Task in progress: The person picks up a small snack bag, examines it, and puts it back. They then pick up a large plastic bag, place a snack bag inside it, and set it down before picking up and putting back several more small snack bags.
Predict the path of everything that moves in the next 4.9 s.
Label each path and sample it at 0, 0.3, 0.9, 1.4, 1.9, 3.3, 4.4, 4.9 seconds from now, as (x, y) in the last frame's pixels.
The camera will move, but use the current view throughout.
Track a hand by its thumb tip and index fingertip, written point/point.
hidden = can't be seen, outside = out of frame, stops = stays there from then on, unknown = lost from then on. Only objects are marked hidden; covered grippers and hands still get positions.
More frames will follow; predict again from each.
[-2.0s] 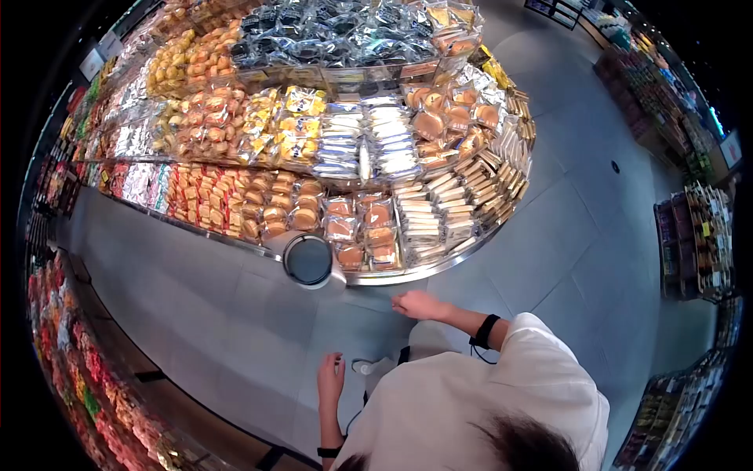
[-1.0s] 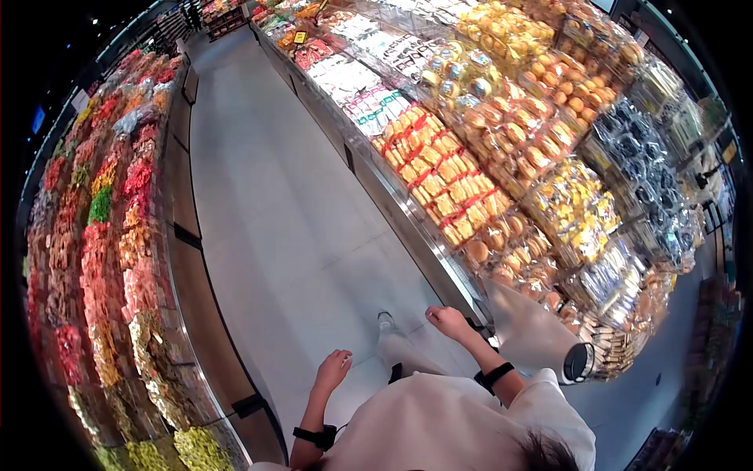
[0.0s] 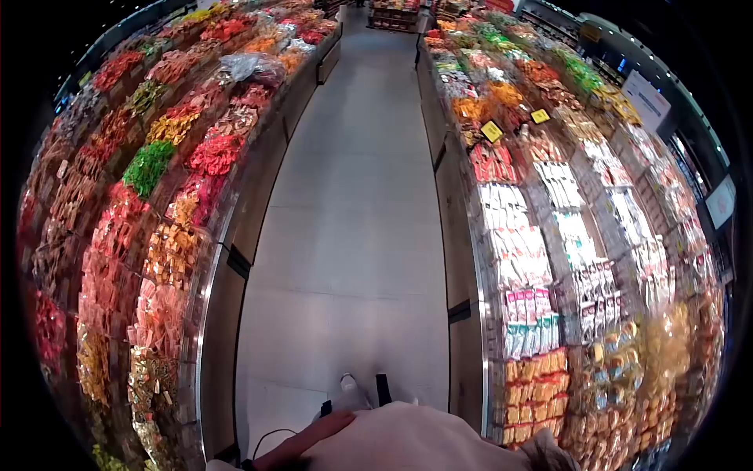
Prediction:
left hand: (360, 421)/(367, 414) (353, 302)/(359, 301) (342, 130)/(344, 131) (336, 83)/(339, 87) (322, 46)/(321, 47) outside (300, 29)/(296, 28) (305, 36)/(294, 33)
right hand: (437, 410)/(437, 411) (431, 307)/(431, 310) (392, 137)/(392, 140) (390, 113)/(391, 117) (374, 79)/(375, 81) (309, 45)/(310, 47) (304, 39)/(304, 40) (300, 30)/(301, 31)

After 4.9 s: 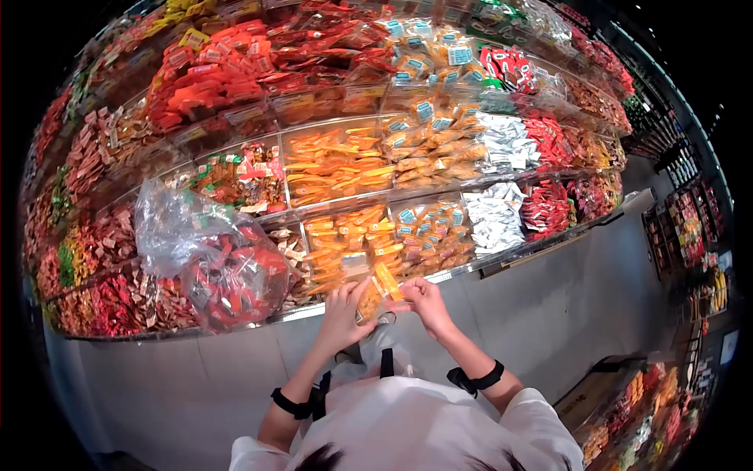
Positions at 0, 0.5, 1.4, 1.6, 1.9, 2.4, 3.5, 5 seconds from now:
orange snack packet with yellow top: (379, 291) (328, 318) (372, 307) (362, 266) (353, 272) (364, 264) (389, 271) hidden
left hand: (376, 323)/(364, 275) (310, 319)/(342, 312) (341, 340)/(336, 329) (336, 332)/(334, 327) (350, 300)/(348, 294) (350, 289)/(350, 282) (356, 281)/(357, 273) (363, 287)/(363, 280)
right hand: (403, 283)/(400, 287) (357, 293)/(353, 281) (382, 305)/(382, 292) (371, 267)/(369, 258) (360, 268)/(356, 265) (377, 263)/(372, 254) (432, 261)/(433, 259) (425, 270)/(426, 265)

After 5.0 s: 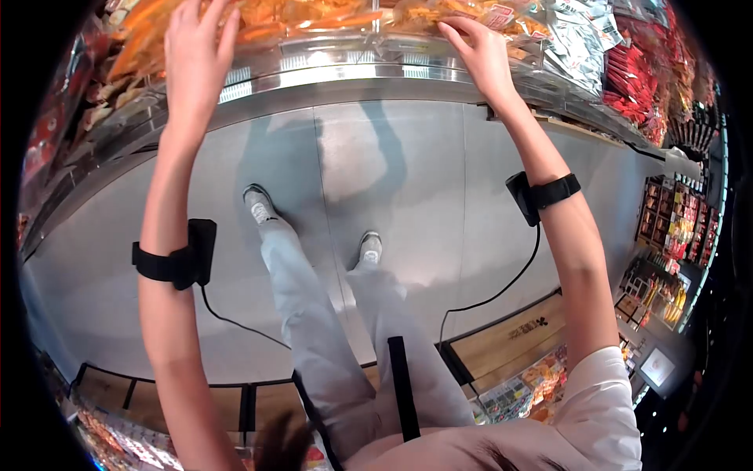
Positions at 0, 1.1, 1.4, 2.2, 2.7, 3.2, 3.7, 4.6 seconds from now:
clear snack packet with red and white label: hidden hidden (447, 21) outside (465, 23) (468, 94) (501, 52) (425, 6)
left hand: (231, 14)/outside (220, 18)/(225, 1) (225, 9)/(225, 3) (224, 10)/(223, 3) (223, 7)/outside (476, 121)/(489, 40) (457, 3)/(448, 11) outside
right hand: (441, 23)/(445, 16) (554, 70)/(551, 69) (495, 50)/(496, 41) outside (513, 51)/(512, 34) (525, 130)/(532, 101) (545, 85)/(541, 60) (428, 15)/(421, 2)

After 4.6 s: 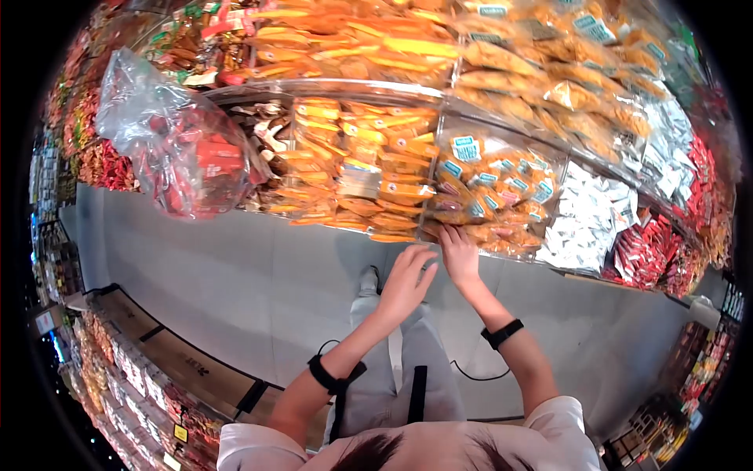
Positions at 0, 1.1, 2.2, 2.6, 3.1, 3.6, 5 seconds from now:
large clear plastic bag of red snack packets: (179, 144) (179, 144) (179, 144) (179, 144) (178, 122) (152, 131) (128, 170)
left hand: (436, 267)/(435, 253) (227, 201)/(233, 197) (231, 288)/(236, 284) (154, 286)/(158, 282) (109, 121)/(101, 114) (90, 184)/(85, 166) (69, 184)/(73, 178)
right hand: (444, 239)/(443, 228) (326, 0)/outside (218, 227)/(215, 222) (158, 242)/(156, 235) (122, 192)/(124, 184) (81, 162)/(96, 138) (72, 235)/(76, 241)

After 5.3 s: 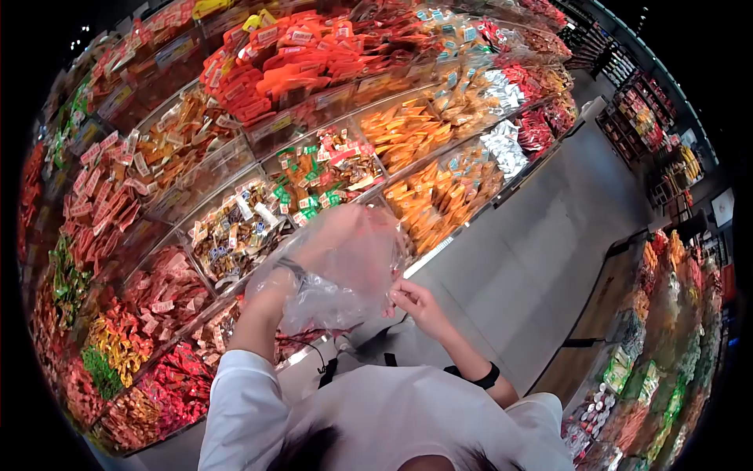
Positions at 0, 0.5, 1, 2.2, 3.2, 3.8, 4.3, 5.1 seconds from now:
large clear plastic bag of red snack packets: (338, 268) (337, 266) (318, 257) (308, 271) stops
red-edged packet of brown snacks: hidden hidden (197, 279) (522, 256) (489, 192) (491, 195) (501, 229) (501, 268)
left hand: (355, 222)/(356, 219) (355, 214)/(358, 208) (159, 310)/(161, 318) (512, 231)/(509, 235) (474, 173)/(469, 176) (476, 182)/(470, 187) (484, 226)/(481, 226) (483, 266)/(482, 265)
right hand: (392, 291)/(392, 302) (400, 259)/(396, 269) (312, 219)/(315, 223) (518, 236)/(508, 236) (483, 165)/(475, 169) (489, 160)/(485, 172) (473, 185)/(473, 196) (492, 247)/(491, 255)

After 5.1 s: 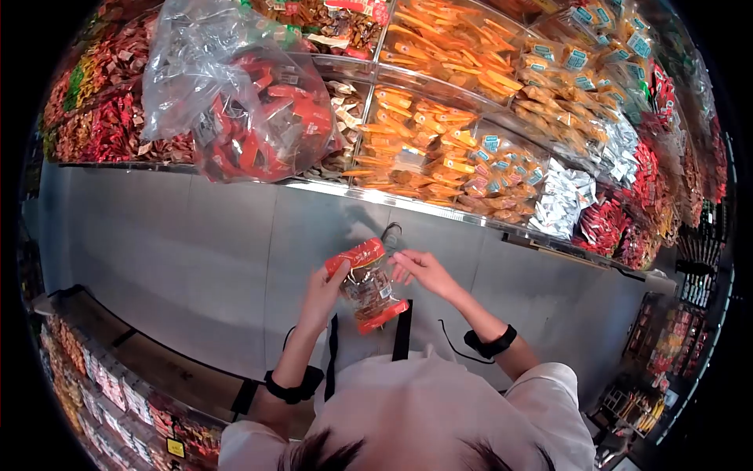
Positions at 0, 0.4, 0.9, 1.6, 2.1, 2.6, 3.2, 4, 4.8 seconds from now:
red-edged packet of brown snacks: (368, 286) (324, 294) (359, 211) (357, 210) (354, 215) (358, 214) (363, 216) (362, 214) (370, 242)
left hand: (346, 258)/(355, 256) (312, 268)/(318, 269) (356, 206)/(353, 206) (356, 205)/(354, 203) (358, 206)/(355, 203) (360, 206)/(357, 204) (364, 207)/(361, 204) (363, 204)/(360, 201) (363, 229)/(365, 227)
right hand: (396, 253)/(390, 262) (426, 244)/(427, 244) (441, 211)/(452, 203) (427, 204)/(446, 202) (430, 204)/(448, 203) (435, 207)/(450, 206) (431, 202)/(449, 202) (435, 204)/(449, 204) (438, 206)/(449, 205)

